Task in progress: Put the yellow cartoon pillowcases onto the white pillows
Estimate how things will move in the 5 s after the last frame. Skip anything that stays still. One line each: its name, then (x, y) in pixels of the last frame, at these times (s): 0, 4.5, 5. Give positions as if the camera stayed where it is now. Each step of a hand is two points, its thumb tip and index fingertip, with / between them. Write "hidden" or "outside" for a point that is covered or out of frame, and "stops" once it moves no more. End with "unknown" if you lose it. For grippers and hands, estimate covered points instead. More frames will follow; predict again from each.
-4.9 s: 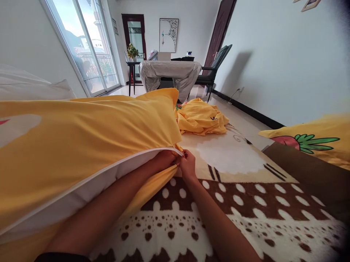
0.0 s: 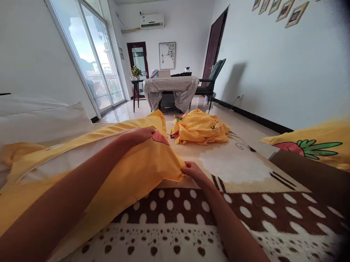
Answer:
yellow cartoon pillowcase: (109, 178) (117, 129) (126, 155)
right hand: (182, 171)/(179, 169) (202, 33)/(192, 51) unknown

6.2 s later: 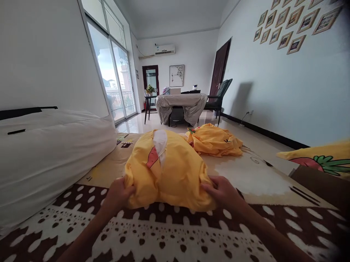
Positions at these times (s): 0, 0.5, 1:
yellow cartoon pillowcase: (167, 173) (167, 162) (168, 161)
left hand: (136, 188)/(133, 190) (166, 185)/(168, 179) (174, 183)/(172, 183)
right hand: (200, 184)/(208, 192) (165, 178)/(170, 186) (171, 173)/(173, 186)

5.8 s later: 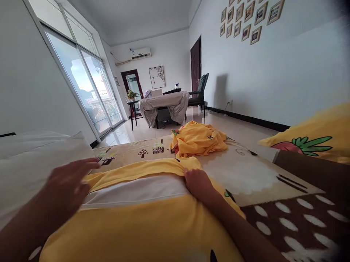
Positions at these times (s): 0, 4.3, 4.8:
yellow cartoon pillowcase: (145, 222) (161, 213) (164, 211)
right hand: (188, 175)/(186, 177) (197, 167)/(190, 160) (195, 163)/(191, 160)

